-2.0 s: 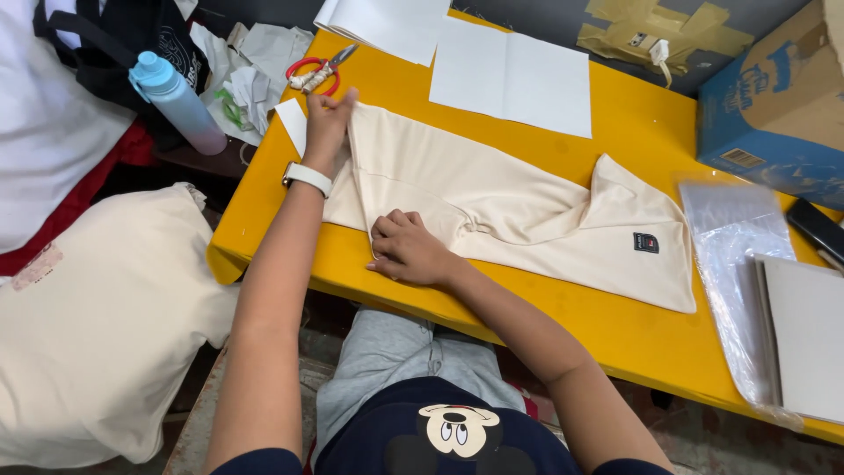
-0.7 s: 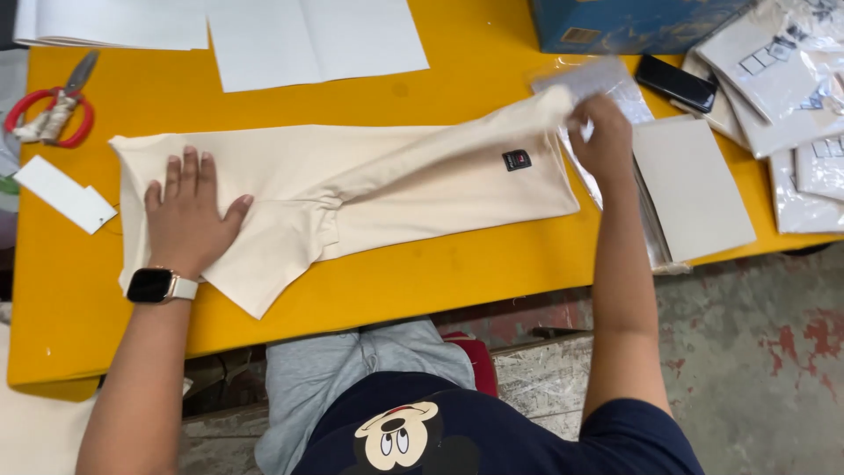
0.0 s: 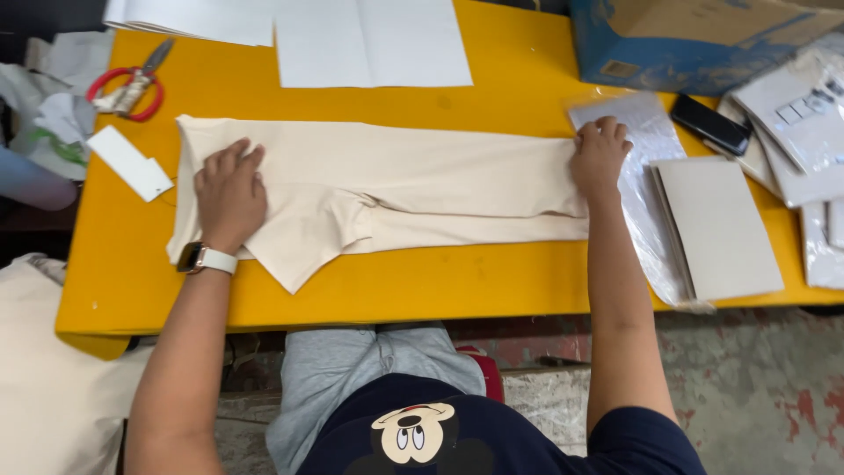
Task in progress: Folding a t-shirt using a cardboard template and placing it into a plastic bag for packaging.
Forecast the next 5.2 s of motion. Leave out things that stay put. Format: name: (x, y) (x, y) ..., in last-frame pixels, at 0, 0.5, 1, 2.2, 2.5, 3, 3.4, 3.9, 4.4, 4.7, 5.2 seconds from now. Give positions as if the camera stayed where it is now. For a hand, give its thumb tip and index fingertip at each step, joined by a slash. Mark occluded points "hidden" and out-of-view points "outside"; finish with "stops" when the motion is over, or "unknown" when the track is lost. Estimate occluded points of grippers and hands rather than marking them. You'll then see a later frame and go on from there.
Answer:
cream t-shirt with hang tag: (376, 191) (378, 191) (374, 198) (392, 186) (393, 185) (393, 187) (390, 187) (371, 193) (361, 199) (364, 190) (364, 186)
left hand: (257, 180)/(262, 153) (253, 168)/(257, 164) (252, 174)/(248, 142) (201, 128)/(195, 119) (189, 119)/(187, 128) (174, 121)/(187, 126) (204, 135)/(199, 112) (231, 172)/(208, 145) (360, 181)/(365, 172) (366, 190)/(366, 177) (283, 166)/(246, 139)
right hand: (572, 141)/(576, 139) (354, 171)/(346, 163) (332, 152)/(324, 123) (235, 207)/(216, 176) (236, 213)/(213, 180) (243, 212)/(212, 205) (248, 223)/(232, 216) (469, 199)/(454, 188) (580, 151)/(572, 150) (586, 190)/(579, 185) (516, 183)/(517, 152)

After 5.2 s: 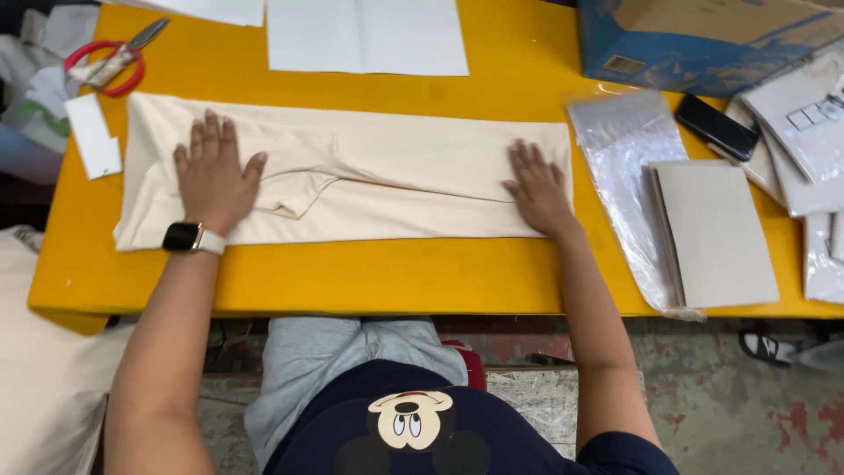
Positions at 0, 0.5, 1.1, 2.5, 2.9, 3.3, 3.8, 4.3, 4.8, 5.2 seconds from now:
cream t-shirt with hang tag: (350, 175) (332, 178) (188, 174) (432, 195) (442, 189) (439, 196) stops
left hand: (265, 151)/(230, 122) (266, 173)/(237, 140) (185, 168)/(169, 139) (371, 117)/(363, 114) (418, 202)/(422, 173) (421, 206)/(422, 176) (390, 111)/(378, 86) (388, 145)/(368, 150) (377, 138)/(374, 137) (380, 139)/(371, 142)
right hand: (508, 179)/(511, 148) (471, 94)/(485, 75) (322, 116)/(318, 112) (486, 128)/(492, 129) (451, 221)/(437, 202) (477, 169)/(472, 146) (478, 120)/(490, 106) (485, 135)/(491, 134) (484, 153)/(484, 144) (551, 286)/(564, 285)

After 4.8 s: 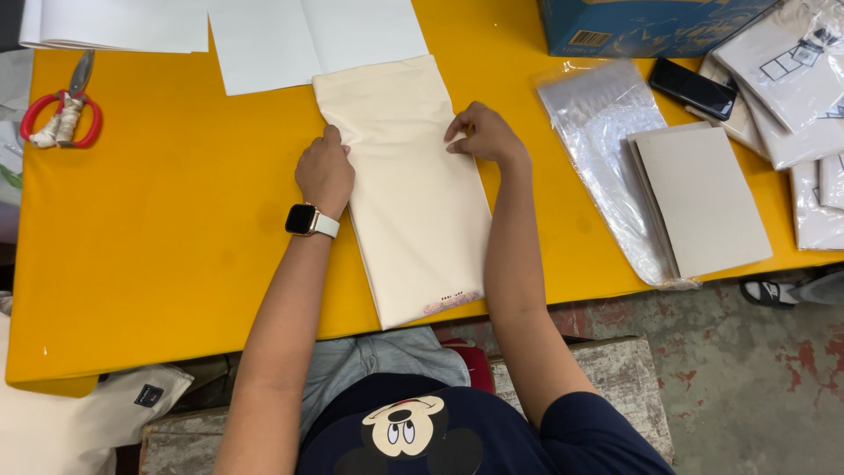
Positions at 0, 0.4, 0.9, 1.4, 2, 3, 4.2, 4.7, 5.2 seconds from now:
cream t-shirt with hang tag: (406, 195) (410, 198) (408, 192) (405, 194) (455, 73) (444, 190) (427, 171) (426, 166) (426, 164)
left hand: (339, 146)/(337, 146) (343, 147)/(335, 151) (345, 149)/(338, 153) (336, 148)/(332, 150) (356, 90)/(313, 87) (435, 233)/(432, 232) (421, 283)/(430, 272) (489, 214)/(485, 204) (487, 209)/(482, 208)
right hand: (453, 146)/(452, 136) (535, 278)/(548, 274) (457, 129)/(462, 124) (452, 125)/(461, 118) (562, 60)/(598, 54) (456, 282)/(458, 263) (448, 235)/(446, 235) (468, 193)/(469, 197) (501, 225)/(505, 232)

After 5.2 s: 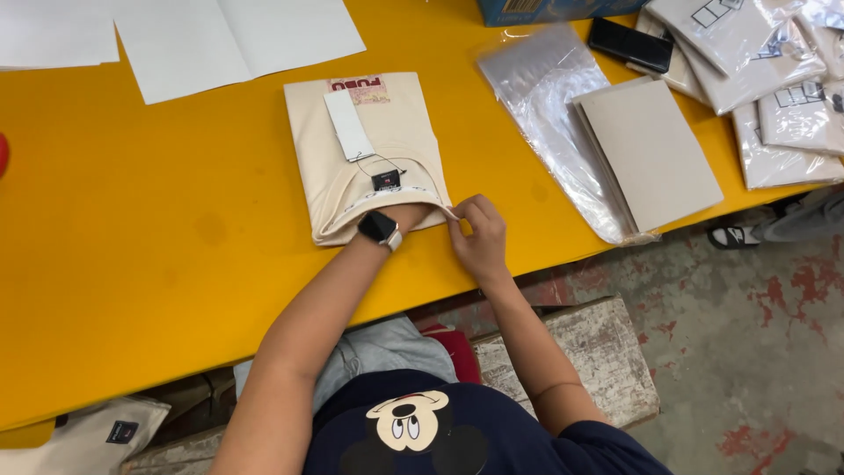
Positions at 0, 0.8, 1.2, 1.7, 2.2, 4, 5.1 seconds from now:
cream t-shirt with hang tag: (367, 156) (368, 158) (360, 158) (365, 165) (385, 171) (422, 161) (450, 224)
white creased paper sheet: (240, 40) (240, 40) (240, 40) (240, 40) (240, 40) hidden (297, 222)
left hand: (438, 194)/(433, 194) (384, 233)/(381, 220) (315, 252)/(317, 248) (330, 264)/(328, 236) (383, 258)/(392, 231) unknown
right hand: (451, 208)/(455, 215) (437, 253)/(421, 245) (331, 230)/(332, 223) (430, 243)/(428, 205) (441, 219)/(412, 219) (476, 168)/(475, 151) (499, 219)/(493, 200)

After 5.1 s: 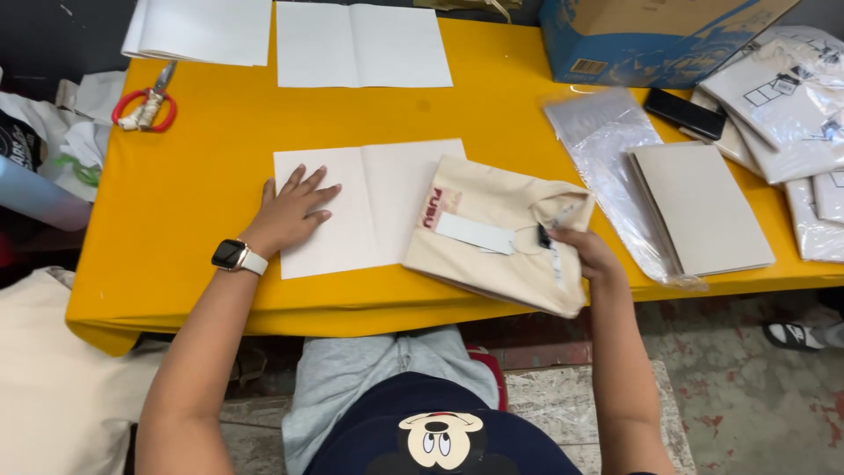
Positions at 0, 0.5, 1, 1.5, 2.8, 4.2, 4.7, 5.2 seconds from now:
cream t-shirt with hang tag: (498, 235) (450, 207) (439, 215) (436, 216) (417, 225) (431, 245) stops
white creased paper sheet: (369, 207) (342, 190) (341, 190) (342, 173) (392, 177) (428, 199) stops
clear plastic bag: (603, 156) (603, 156) (603, 156) (603, 156) (603, 156) (527, 90) (379, 68) (386, 66)
left hand: (329, 211)/(337, 192) (318, 190)/(341, 174) (311, 182)/(326, 159) (319, 183)/(313, 168) (362, 216)/(372, 181) (414, 124)/(394, 89) (312, 55)/(281, 30) (378, 87)/(374, 92)
right hand: (545, 234)/(541, 219) (492, 202)/(489, 191) (484, 203)/(514, 177) (461, 204)/(466, 191) (432, 214)/(426, 173) (463, 70)/(469, 70) (425, 102)/(420, 101) (432, 116)/(420, 93)

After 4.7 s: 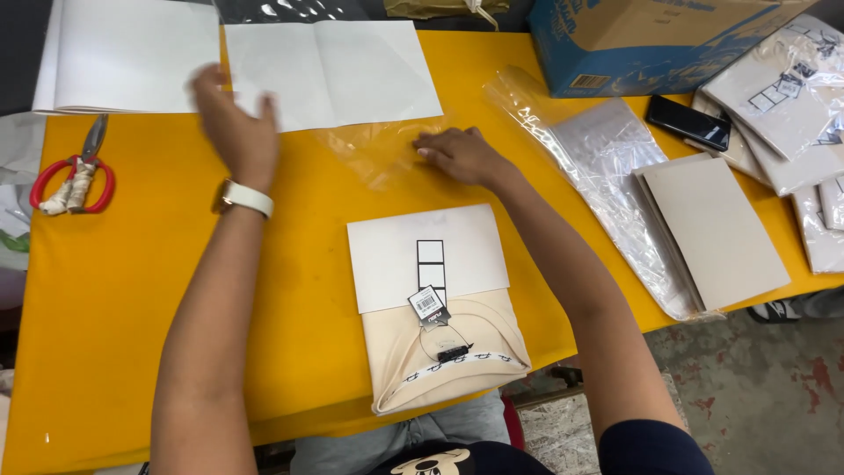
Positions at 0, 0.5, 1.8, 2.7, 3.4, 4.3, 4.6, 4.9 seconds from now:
cream t-shirt with hang tag: (438, 314) (438, 314) (438, 314) (430, 315) (429, 324) (425, 332) stops
white creased paper sheet: (427, 257) (427, 257) (427, 257) (420, 255) (406, 265) (401, 278) stops
clear plastic bag: (363, 112) (371, 112) (408, 135) (436, 179) (385, 212) (354, 234) (358, 238) (368, 222)
left hand: (281, 105)/(240, 81) (364, 134)/(359, 138) (413, 172)/(426, 155) (355, 213)/(356, 214) (325, 280)/(330, 282) (328, 331)/(333, 329) (313, 298)/(314, 295) (303, 275)/(304, 274)
right hand: (421, 150)/(412, 143) (427, 160)/(412, 134) (479, 174)/(481, 167) (493, 255)/(480, 240) (468, 263)/(469, 262) (463, 269)/(469, 268) (440, 303)/(433, 281) (360, 429)/(339, 367)

